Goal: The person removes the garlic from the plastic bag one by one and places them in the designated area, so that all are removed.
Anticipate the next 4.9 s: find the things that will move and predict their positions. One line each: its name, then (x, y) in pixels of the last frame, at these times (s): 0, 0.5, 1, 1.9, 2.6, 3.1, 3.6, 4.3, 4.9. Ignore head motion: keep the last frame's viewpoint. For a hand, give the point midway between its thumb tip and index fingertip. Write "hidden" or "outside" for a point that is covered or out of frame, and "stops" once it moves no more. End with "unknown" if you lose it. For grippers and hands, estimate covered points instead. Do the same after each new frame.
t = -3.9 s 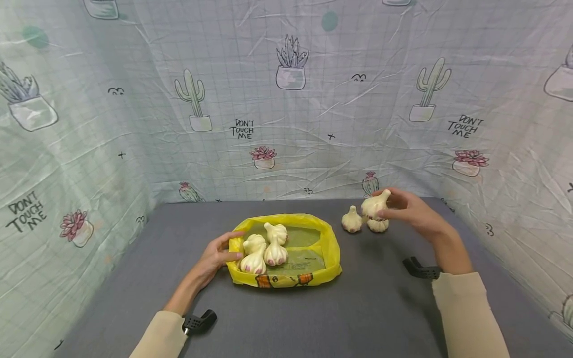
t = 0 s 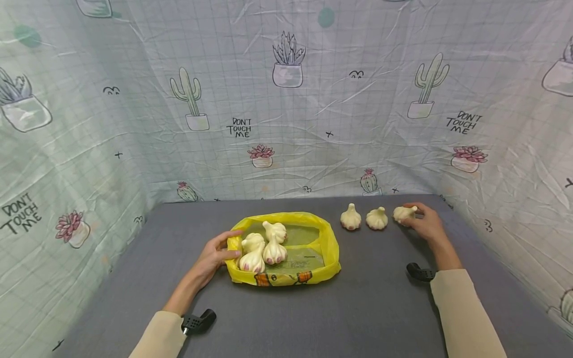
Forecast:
right hand: (402, 213) (403, 213) (402, 213) (402, 214) (403, 210) (401, 200) (393, 190) (373, 189) (357, 194)

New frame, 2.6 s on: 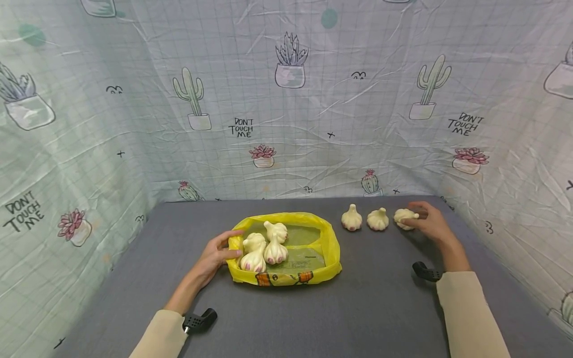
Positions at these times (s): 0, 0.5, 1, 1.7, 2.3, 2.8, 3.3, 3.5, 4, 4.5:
right hand: (404, 211) (402, 201) (394, 190) (375, 190) (359, 194) (326, 199) (297, 205) (290, 207) (278, 218) (278, 225)

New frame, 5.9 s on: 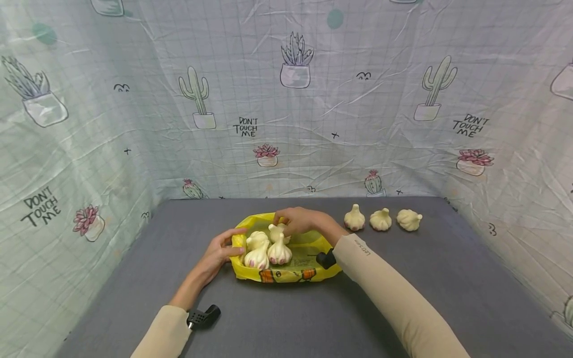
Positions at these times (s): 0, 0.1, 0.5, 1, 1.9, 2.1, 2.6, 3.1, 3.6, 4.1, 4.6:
white garlic bulb: (278, 233) (278, 234) (279, 235) (280, 234) (287, 223) (291, 222) (304, 224) (313, 228) (321, 231) (333, 227) (342, 223)
right hand: (276, 232) (275, 232) (275, 233) (275, 232) (281, 224) (287, 224) (300, 225) (309, 228) (318, 232) (329, 228) (339, 222)

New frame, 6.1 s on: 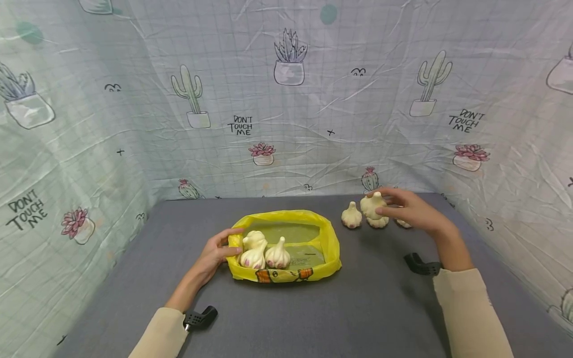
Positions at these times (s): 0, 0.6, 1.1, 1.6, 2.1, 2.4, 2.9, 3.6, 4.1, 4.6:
white garlic bulb: (372, 206) (389, 200) (407, 196) (424, 197) (435, 200) (437, 206) (434, 214) (432, 213) (431, 215) (426, 208)
right hand: (370, 204) (387, 197) (407, 194) (424, 193) (434, 197) (438, 204) (440, 214) (436, 213) stops

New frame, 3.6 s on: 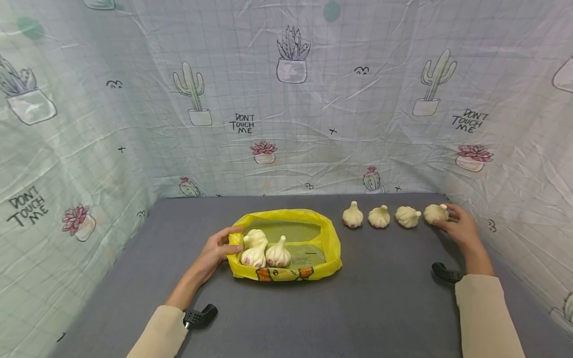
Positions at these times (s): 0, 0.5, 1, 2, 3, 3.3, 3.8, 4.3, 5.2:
right hand: (438, 213) (436, 216) (435, 213) (441, 204) (414, 180) (396, 180) (363, 184) (328, 194) (274, 229)

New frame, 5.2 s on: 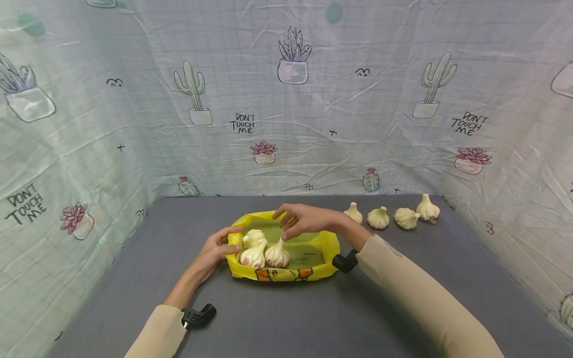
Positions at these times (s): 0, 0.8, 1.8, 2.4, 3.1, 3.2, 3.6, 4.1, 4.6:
white garlic bulb with purple streaks: (278, 256) (277, 255) (278, 255) (280, 246) (281, 234) (283, 233) (290, 232) (310, 235) (327, 235)
right hand: (275, 229) (275, 252) (271, 256) (274, 245) (276, 234) (277, 233) (286, 233) (304, 235) (324, 236)

